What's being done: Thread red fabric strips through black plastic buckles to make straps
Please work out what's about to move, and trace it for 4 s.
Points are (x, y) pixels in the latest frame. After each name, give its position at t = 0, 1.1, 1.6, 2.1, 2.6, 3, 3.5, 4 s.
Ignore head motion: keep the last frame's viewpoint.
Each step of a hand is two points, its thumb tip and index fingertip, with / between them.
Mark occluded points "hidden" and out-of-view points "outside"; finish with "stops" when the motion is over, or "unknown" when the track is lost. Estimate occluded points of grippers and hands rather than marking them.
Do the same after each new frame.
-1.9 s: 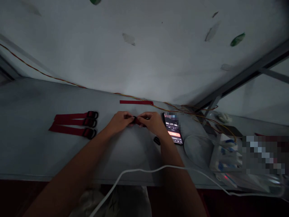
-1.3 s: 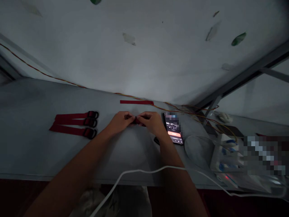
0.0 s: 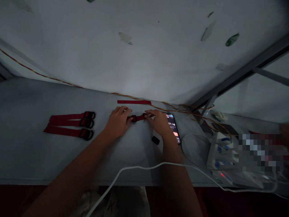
left hand: (130, 117)/(131, 111) (131, 119)/(129, 121) (133, 119)/(126, 121) (130, 120)/(133, 118) (131, 119)/(132, 118) (136, 125)/(136, 117) (135, 119)/(135, 117) (136, 116)/(135, 115)
right hand: (145, 116)/(143, 111) (145, 118)/(144, 116) (145, 119)/(143, 118) (146, 117)/(144, 117) (146, 119)/(144, 118) (142, 117)/(140, 117) (139, 117)/(137, 116) (140, 116)/(136, 113)

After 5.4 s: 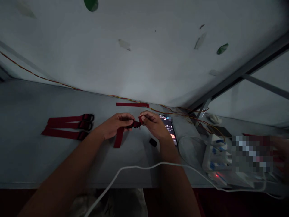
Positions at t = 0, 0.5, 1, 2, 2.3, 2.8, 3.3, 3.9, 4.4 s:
red fabric strap with black buckles: (130, 125) (130, 122) (129, 124) (125, 122) (126, 122) (126, 119) stops
left hand: (134, 122)/(134, 121) (132, 120)/(134, 117) (132, 122)/(134, 120) (132, 117)/(132, 113) (133, 119)/(133, 115) (131, 115)/(131, 112) (132, 115)/(133, 111) (132, 117)/(131, 112) (134, 118)/(134, 113)
right hand: (141, 117)/(139, 118) (135, 121)/(136, 119) (134, 124)/(136, 121) (133, 118)/(132, 119) (132, 120)/(134, 122) (129, 121)/(129, 115) (132, 117)/(136, 114) (134, 117)/(132, 117) (134, 118)/(137, 115)

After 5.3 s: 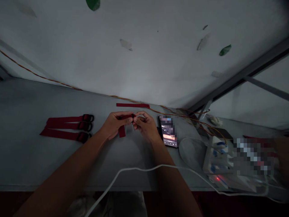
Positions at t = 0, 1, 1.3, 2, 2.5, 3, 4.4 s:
red fabric strap with black buckles: (127, 121) (133, 119) (133, 117) (133, 121) (132, 120) (89, 152) (76, 119)
left hand: (133, 119)/(133, 113) (133, 119)/(132, 114) (133, 120)/(131, 117) (133, 117)/(129, 119) (132, 117)/(130, 115) (87, 148)/(87, 148) (121, 118)/(124, 107)
right hand: (134, 118)/(135, 116) (133, 118)/(133, 112) (133, 121)/(132, 112) (129, 124)/(128, 116) (129, 124)/(128, 116) (90, 162)/(91, 147) (145, 146)/(144, 138)

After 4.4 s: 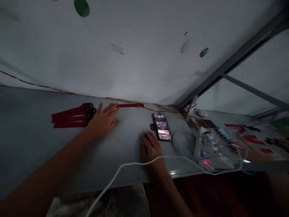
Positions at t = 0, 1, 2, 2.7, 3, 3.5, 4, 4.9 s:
red fabric strip: (128, 105) (106, 145) (103, 132) (123, 131) (125, 135) (124, 129) (121, 126) (107, 132)
black plastic slider buckle: (146, 137) (141, 139) (133, 138) stops
black plastic ring buckle: (153, 127) (153, 127) (130, 119) (129, 128) (130, 133) (129, 129) (128, 125) (133, 126)
left hand: (118, 119)/(120, 108) (127, 136)/(129, 131) (122, 119)/(123, 121) (128, 127)/(124, 130) (129, 131)/(123, 133) (129, 132)/(125, 130) (129, 128)/(130, 122) (129, 132)/(132, 123)
right hand: (143, 143)/(142, 136) (142, 143)/(140, 139) (132, 120)/(129, 117) (131, 127)/(130, 125) (131, 131)/(131, 130) (129, 128)/(131, 126) (129, 126)/(128, 128) (128, 131)/(132, 132)

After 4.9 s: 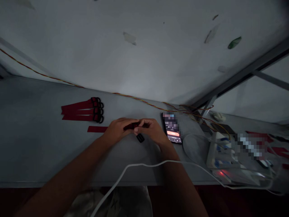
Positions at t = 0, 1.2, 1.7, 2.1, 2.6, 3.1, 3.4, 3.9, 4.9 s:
red fabric strip: (113, 128) (128, 127) (126, 131) (125, 136) (126, 135) (121, 136) (120, 136) (109, 138) (103, 142)
black plastic slider buckle: (140, 137) (99, 153) (106, 135) (115, 140) (115, 138) (117, 138) (118, 137) (124, 139) (111, 141)
black plastic ring buckle: (141, 125) (148, 125) (150, 130) (146, 131) (144, 133) (133, 130) (128, 129) (121, 127) (122, 140)
left hand: (136, 130)/(139, 121) (100, 155)/(104, 147) (108, 136)/(107, 131) (115, 136)/(116, 131) (119, 138)/(115, 129) (119, 136)/(119, 134) (118, 137)/(121, 133) (101, 139)/(97, 137) (114, 144)/(117, 135)
right hand: (135, 129)/(139, 131) (117, 134)/(115, 127) (120, 131)/(119, 137) (117, 137)/(119, 140) (119, 139)/(119, 139) (121, 137)/(120, 137) (121, 136)/(121, 138) (116, 144)/(114, 136) (125, 142)/(122, 139)

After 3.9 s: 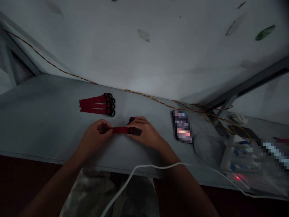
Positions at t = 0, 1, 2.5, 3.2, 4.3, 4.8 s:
red fabric strip: (120, 130) (115, 133) (127, 133) (129, 136) (125, 128) (123, 129)
black plastic slider buckle: (135, 131) (123, 132) (127, 136) hidden (126, 129) (123, 128)
black plastic ring buckle: (132, 120) (133, 132) (129, 132) hidden (133, 126) (127, 127)
left hand: (113, 130)/(109, 129) (125, 136)/(127, 128) (125, 134)/(127, 132) (126, 135)/(128, 133) (125, 133)/(125, 124) (121, 132)/(125, 129)
right hand: (127, 136)/(125, 129) (135, 134)/(132, 132) (129, 132)/(130, 133) (130, 129)/(129, 132) (135, 123)/(134, 125) (129, 125)/(127, 124)

